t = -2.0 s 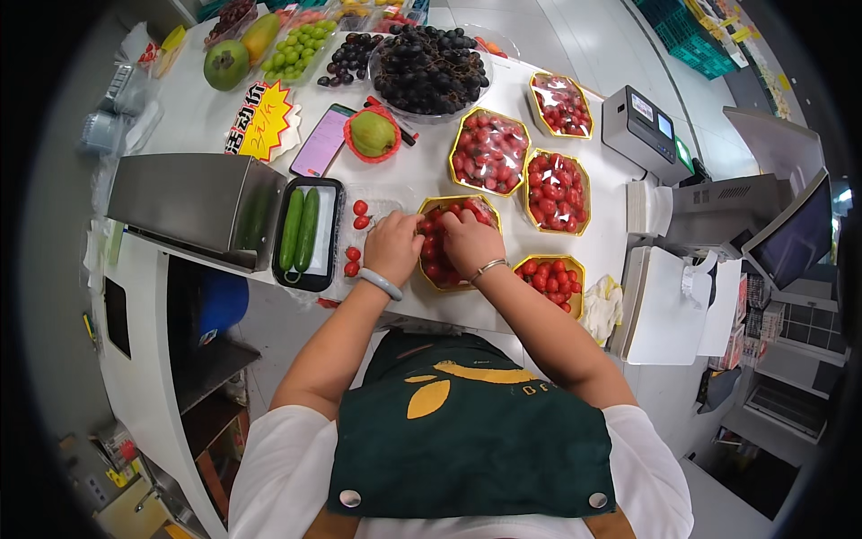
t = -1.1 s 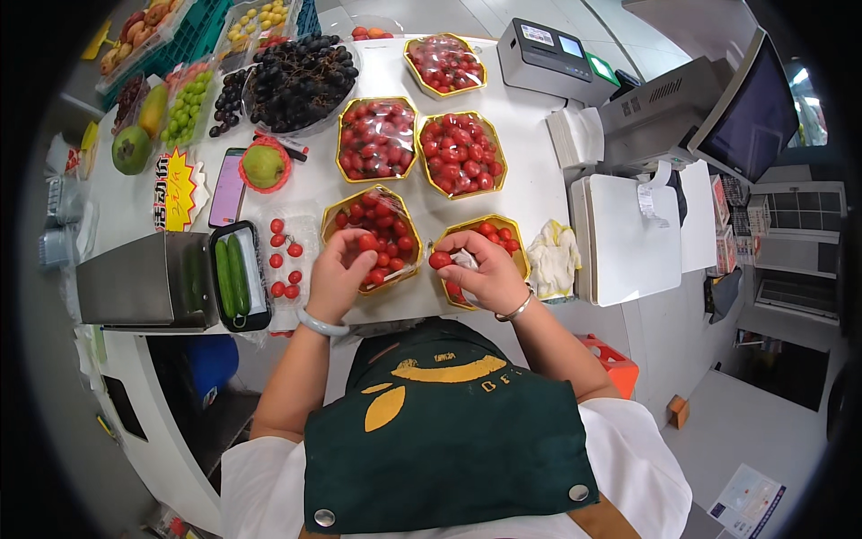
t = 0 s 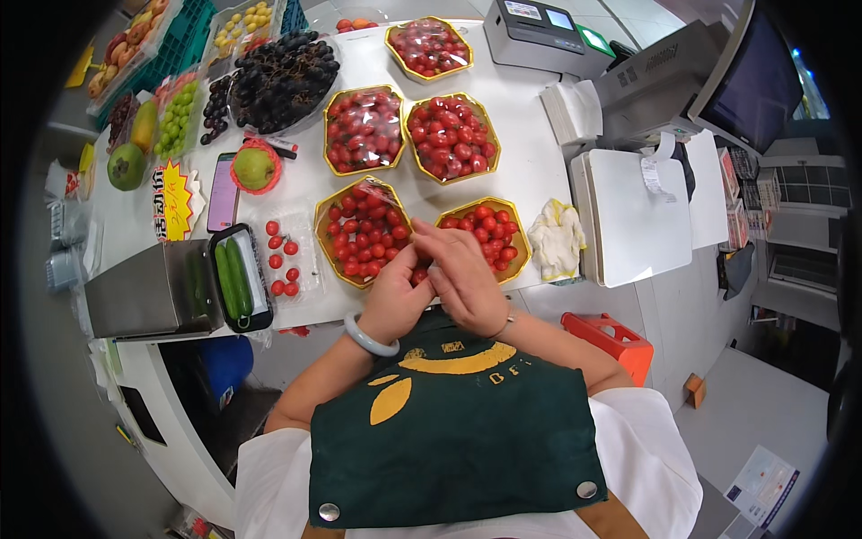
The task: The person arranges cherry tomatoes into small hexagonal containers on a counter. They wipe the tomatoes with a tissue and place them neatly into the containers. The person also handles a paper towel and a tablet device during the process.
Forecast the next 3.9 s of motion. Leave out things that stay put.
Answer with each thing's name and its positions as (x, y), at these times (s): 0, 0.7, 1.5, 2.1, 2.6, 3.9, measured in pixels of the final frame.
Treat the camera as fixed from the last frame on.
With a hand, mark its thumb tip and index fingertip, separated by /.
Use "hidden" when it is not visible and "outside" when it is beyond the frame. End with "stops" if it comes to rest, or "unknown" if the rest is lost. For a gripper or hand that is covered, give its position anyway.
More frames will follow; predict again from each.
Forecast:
white tissue: hidden (482, 320) (545, 295) (503, 264) (466, 238) (500, 268)
red cherry tomato: (419, 275) (438, 274) (456, 272) hidden hidden hidden
left hand: (442, 269)/(439, 253) (464, 266)/(478, 278) (463, 274)/(465, 264) (372, 262)/(366, 253) (389, 251)/(378, 241) (332, 247)/(322, 233)
right hand: (444, 259)/(432, 223) (476, 265)/(457, 243) (527, 251)/(531, 232) (487, 260)/(492, 236) (407, 227)/(409, 214) (478, 252)/(479, 239)

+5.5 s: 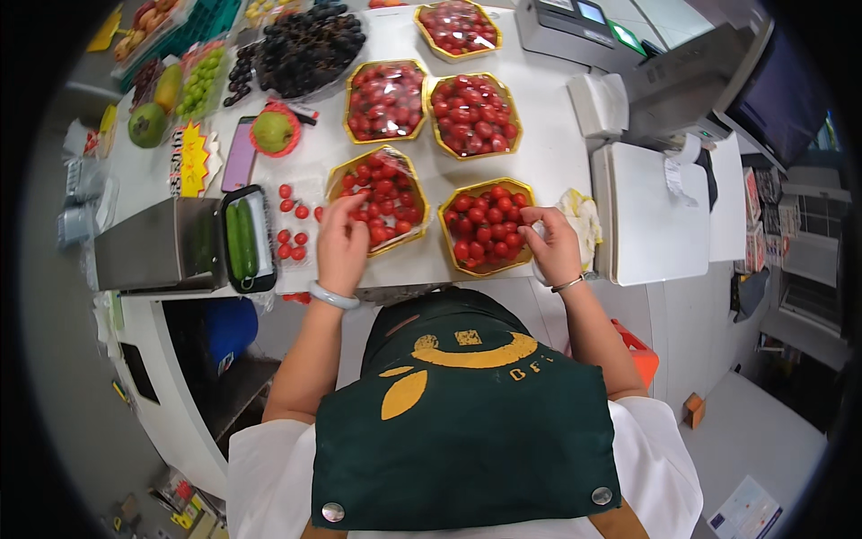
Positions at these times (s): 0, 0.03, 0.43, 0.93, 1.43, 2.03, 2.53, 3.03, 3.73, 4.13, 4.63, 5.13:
white tissue: (539, 274) (532, 271) (470, 215) (460, 229) (447, 246) (474, 203) (513, 269) (487, 275) (480, 211) (539, 270) hidden hidden
red cherry tomato: hidden hidden hidden hidden hidden hidden (478, 211) (441, 222) hidden hidden hidden hidden
red cherry tomato: hidden hidden hidden hidden hidden hidden hidden hidden hidden (515, 214) (529, 202) hidden
left hand: (368, 227)/(370, 201) (346, 224)/(346, 202) (379, 239)/(375, 222) (354, 217)/(359, 214) (373, 231)/(370, 212) (386, 234)/(386, 221) (398, 219)/(403, 201) (440, 233)/(437, 210) (325, 206)/(338, 212) (408, 213)/(420, 205) (477, 227)/(481, 208) (414, 200)/(423, 173)
right hand: (518, 230)/(521, 213) (515, 227)/(517, 211) (403, 217)/(408, 208) (424, 215)/(420, 213) (392, 219)/(391, 212) (414, 215)/(415, 208) (491, 212)/(477, 209) (449, 215)/(444, 226) (411, 210)/(411, 204) (522, 211)/(504, 206) (521, 207)/(525, 190) (535, 212)/(536, 199)

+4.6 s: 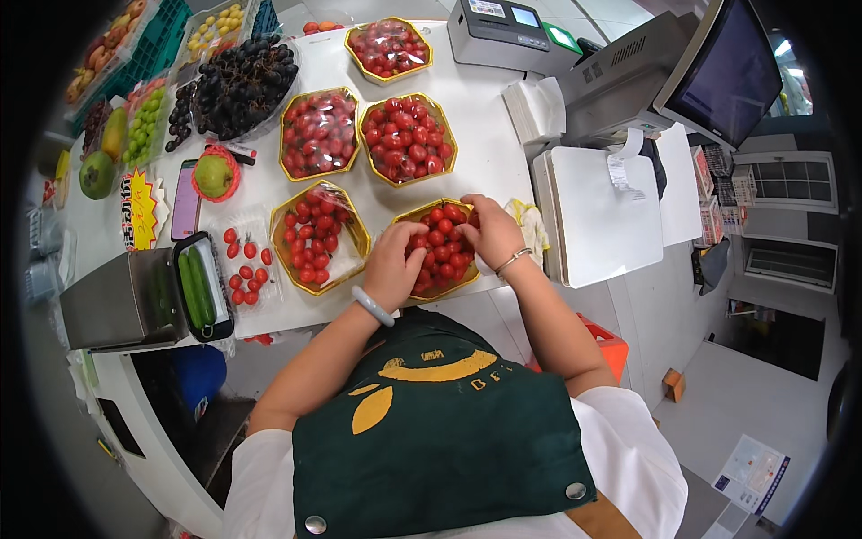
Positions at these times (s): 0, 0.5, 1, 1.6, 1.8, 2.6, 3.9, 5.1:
white tissue: hidden hidden hidden (429, 282) (383, 290) hidden hidden (473, 283)
left hand: (422, 251)/(424, 232) (357, 231)/(363, 203) (293, 267)/(286, 244) (364, 271)/(363, 250) (295, 280)/(287, 265) (306, 251)/(304, 246) (314, 276)/(314, 264) (411, 269)/(405, 258)
right hand: (465, 224)/(467, 206) (480, 228)/(479, 214) (379, 225)/(377, 219) (387, 250)/(397, 245) (342, 261)/(341, 252) (341, 264)/(334, 249) (348, 264)/(352, 249) (463, 238)/(464, 234)

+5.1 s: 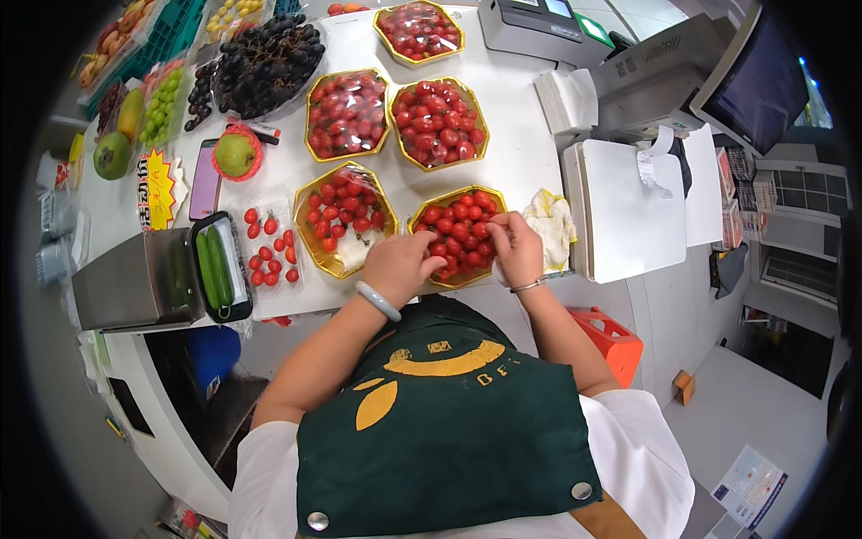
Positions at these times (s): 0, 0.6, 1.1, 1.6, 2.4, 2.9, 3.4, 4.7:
white tissue: (500, 274) (431, 229) (476, 264) (467, 298) (492, 315) (458, 269) (430, 231) (514, 301)
left hand: (439, 256)/(433, 244) (345, 236)/(344, 224) (370, 228)/(379, 221) (418, 242)/(422, 233) (429, 269)/(434, 255) (299, 236)/(298, 223) (321, 242)/(322, 215) (446, 266)/(450, 245)
right hand: (491, 227)/(493, 223) (367, 228)/(367, 223) (460, 218)/(458, 200) (438, 257)/(435, 234) (474, 278)/(475, 261) (491, 253)/(494, 239) (363, 221)/(359, 208) (492, 252)/(487, 254)

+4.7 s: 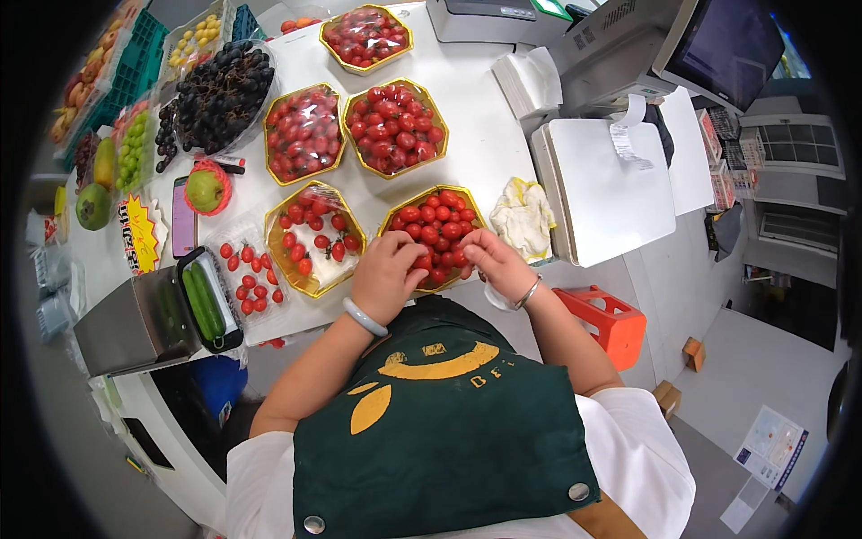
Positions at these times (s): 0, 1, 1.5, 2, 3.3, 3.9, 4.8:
white tissue: (496, 296) (399, 204) (467, 280) (513, 292) (396, 233) (486, 284) (470, 313)
red cherry tomato: hidden hidden (424, 221) (483, 247) hidden hidden hidden
red cherry tomato: hidden hidden hidden hidden hidden (444, 230) (426, 264)
left hand: (421, 271)/(422, 249) (316, 226)/(310, 208) (317, 235)/(315, 224) (305, 240)/(313, 215) (254, 251)/(275, 265) (348, 264)/(360, 255) (426, 279)/(416, 256)
right hand: (466, 250)/(462, 252) (339, 221)/(325, 196) (434, 219)/(415, 208) (482, 252)/(487, 238) (335, 242)/(337, 238) (452, 226)/(445, 221) (433, 259)/(424, 257)

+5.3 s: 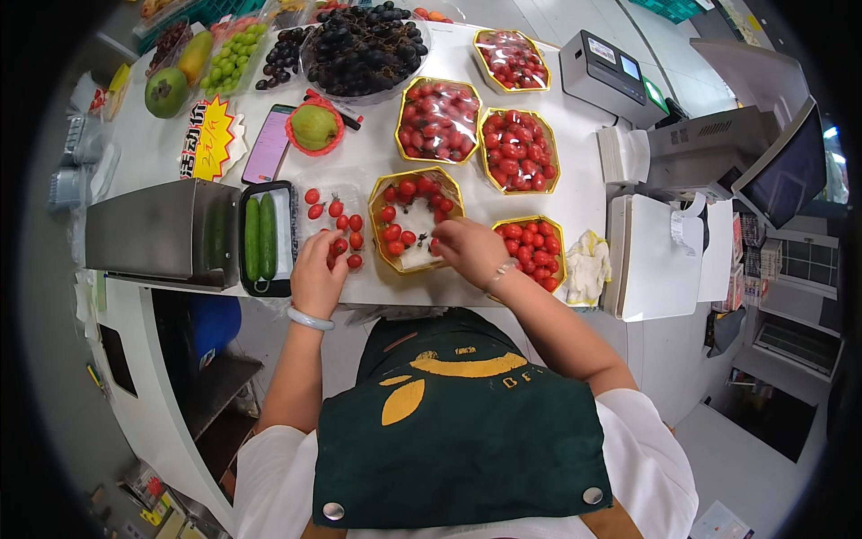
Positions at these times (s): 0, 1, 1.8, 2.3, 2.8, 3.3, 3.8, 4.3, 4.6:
white tissue: (548, 328) (547, 324) (559, 316) (569, 310) (557, 312) (546, 314) (537, 311) (510, 255) (496, 229)
red cherry tomato: hidden hidden hidden hidden (489, 244) (520, 263) (514, 265) (335, 236) (363, 241)
left hand: (342, 256)/(341, 234) (391, 233)/(391, 227) (397, 224)/(394, 220) (428, 221)/(425, 220) (482, 225)/(482, 236) (519, 246)/(512, 255) (510, 251)/(501, 256) (322, 220)/(345, 229) (349, 223)/(366, 233)
right hand: (439, 246)/(438, 235) (528, 282)/(543, 264) (434, 241)/(422, 225) (564, 248)/(541, 240) (543, 269)/(551, 249) (529, 266)/(527, 254) (523, 266)/(520, 262) (468, 232)/(464, 220) (437, 225)/(429, 206)

